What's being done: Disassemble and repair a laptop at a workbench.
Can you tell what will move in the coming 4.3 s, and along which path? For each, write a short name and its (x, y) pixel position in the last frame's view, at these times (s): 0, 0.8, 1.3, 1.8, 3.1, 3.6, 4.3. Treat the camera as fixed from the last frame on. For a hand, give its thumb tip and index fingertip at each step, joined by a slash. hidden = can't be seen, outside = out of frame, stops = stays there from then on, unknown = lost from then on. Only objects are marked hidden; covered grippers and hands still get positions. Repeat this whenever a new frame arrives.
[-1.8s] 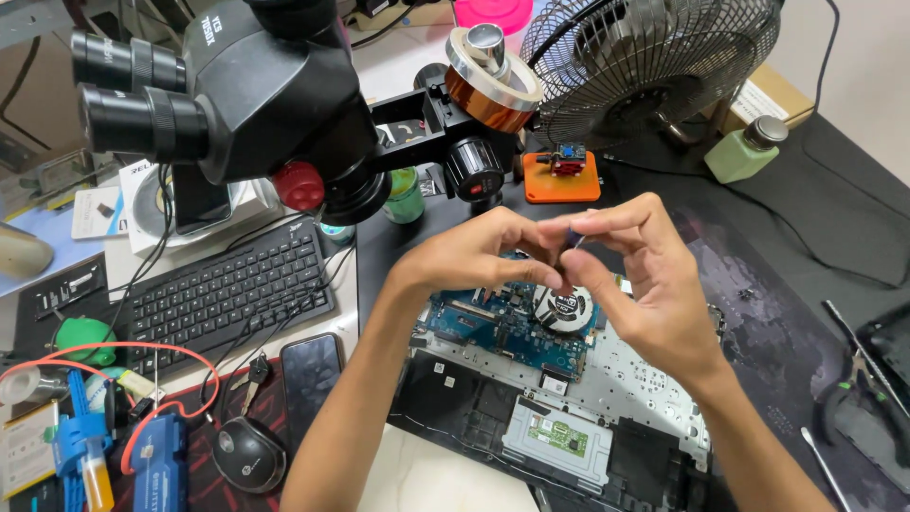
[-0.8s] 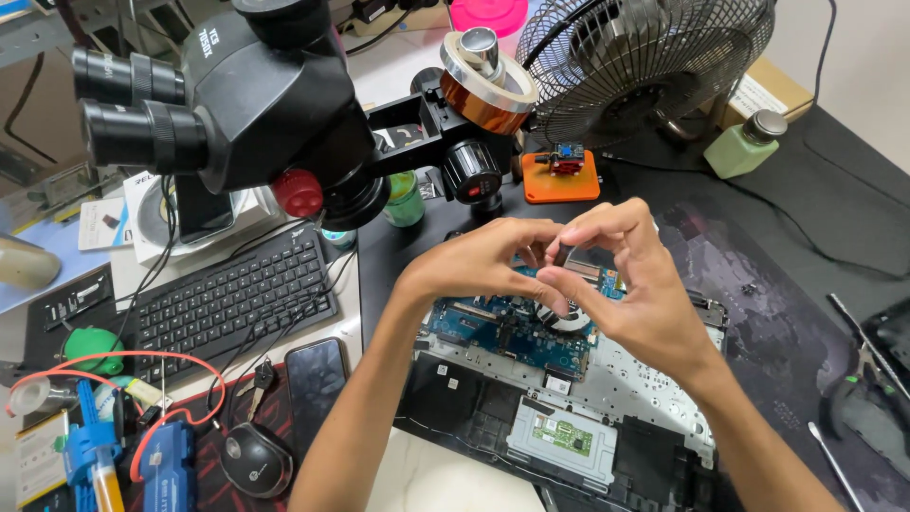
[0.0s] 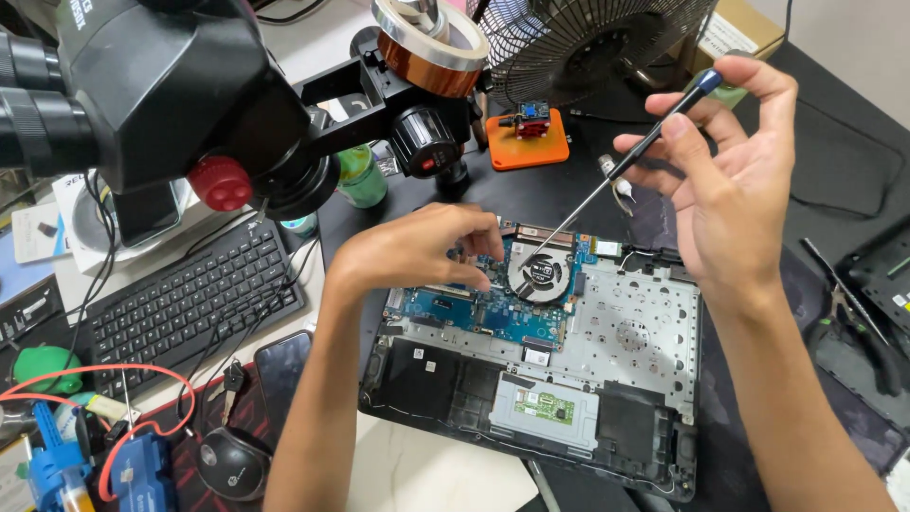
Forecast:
black screwdriver with blue cap: (626, 161) (671, 170) (752, 181) (700, 190) (663, 193) (666, 195) (672, 201)
left hand: (488, 292)/(493, 257) (543, 268)/(525, 259) (593, 281)/(602, 246) (584, 280)/(612, 250) (568, 287)/(607, 256) stops
right hand: (673, 122)/(725, 67) (731, 145)/(822, 91) (794, 153)/(890, 122) (717, 178)/(768, 144) (679, 173)/(722, 147) (687, 171)/(725, 141) (689, 171)/(743, 152)

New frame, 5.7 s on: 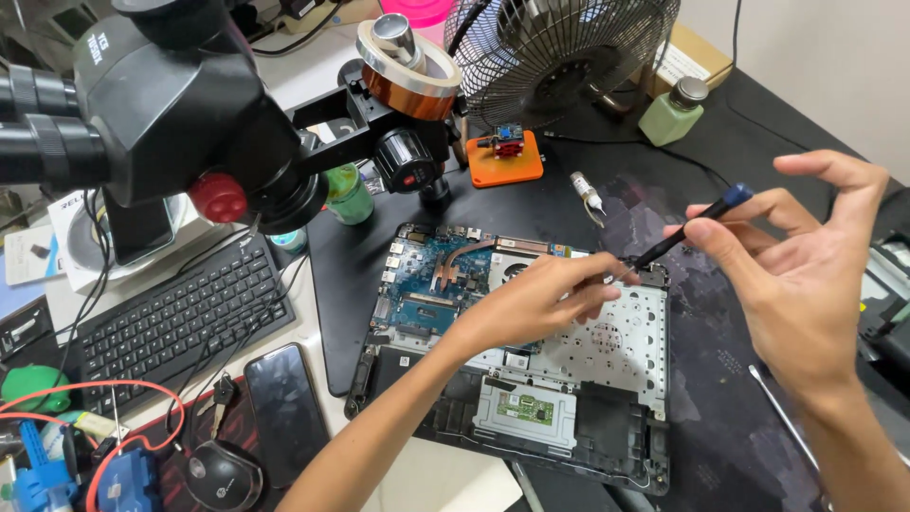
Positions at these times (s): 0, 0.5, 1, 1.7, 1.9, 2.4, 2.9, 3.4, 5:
black screwdriver with blue cap: (661, 247) (653, 239) (638, 237) (645, 231) (658, 240) (655, 228) (668, 232) (759, 227) (751, 307)
left hand: (624, 303)/(638, 276) (609, 275)/(614, 289) (598, 269)/(609, 280) (598, 260)/(609, 270) (602, 279)/(613, 288) (599, 267)/(616, 273) (617, 281)/(629, 280) (583, 290)/(586, 264) (571, 299)/(581, 270)

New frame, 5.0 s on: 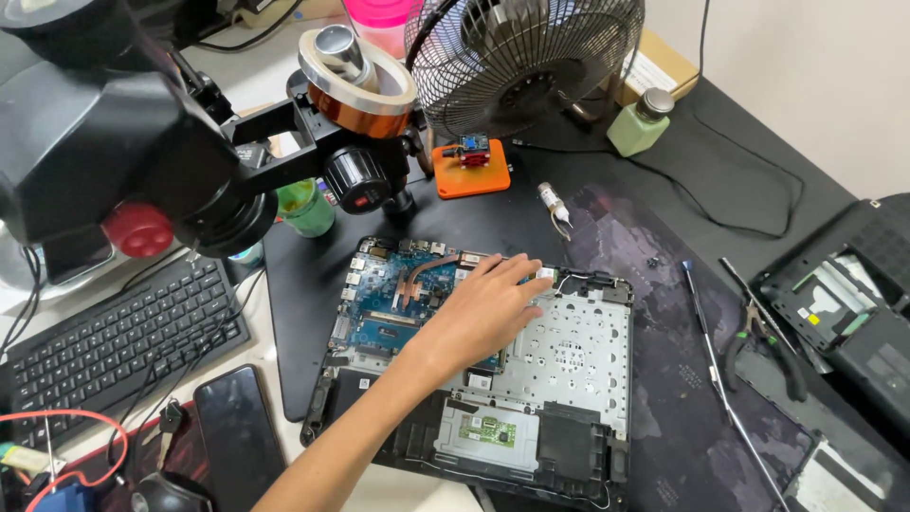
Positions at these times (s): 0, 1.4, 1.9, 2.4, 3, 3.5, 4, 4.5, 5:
opened laptop with blue motherboard: (479, 373) (479, 373) (479, 373) (479, 373) (484, 360) (503, 353) (492, 349) (496, 358) (494, 344)
metal tweezers: (756, 303) (756, 303) (756, 303) (756, 303) (756, 303) (756, 303) (756, 303) (739, 333) (716, 370)
left hand: (537, 312)/(546, 282) (537, 302)/(549, 273) (549, 302)/(545, 277) (559, 320)/(548, 289) (491, 425)/(462, 364) (502, 377)/(483, 327) (523, 347)/(500, 307) (603, 359)/(595, 332) (636, 407)/(632, 378)

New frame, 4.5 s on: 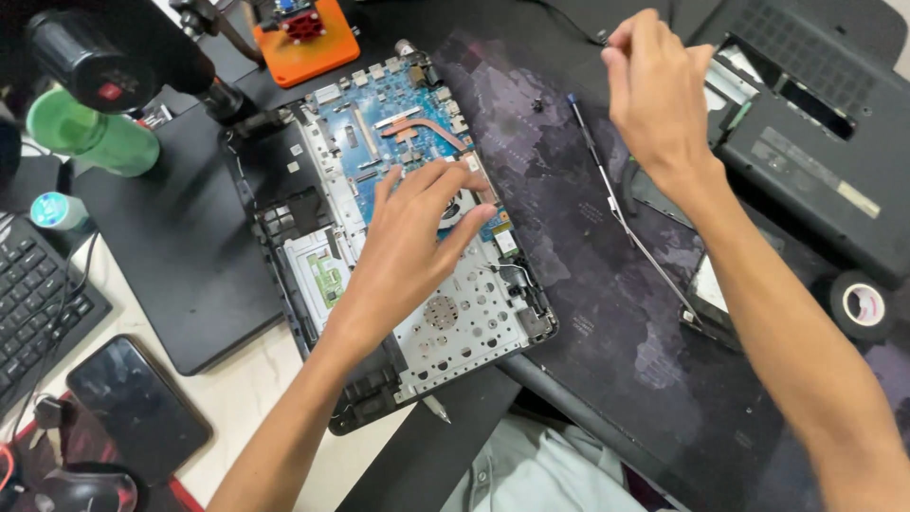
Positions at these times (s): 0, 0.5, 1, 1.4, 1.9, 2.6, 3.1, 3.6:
metal tweezers: (628, 143) (597, 195) (636, 173) (633, 214) (636, 215) (622, 217) (613, 222) (590, 227)
left hand: (489, 214)/(478, 188) (526, 254)/(519, 226) (510, 275)/(490, 249) (479, 287)/(496, 262) (501, 277)/(514, 257) (514, 273)/(530, 254) (518, 273)/(530, 260) (492, 284)/(507, 267)
right hand: (608, 62)/(617, 58) (650, 174)/(640, 172) (617, 194)/(614, 175) (619, 227)/(618, 210) (622, 227)/(616, 215) (618, 222)/(596, 201) (609, 224)/(595, 209) (581, 246)/(579, 215)

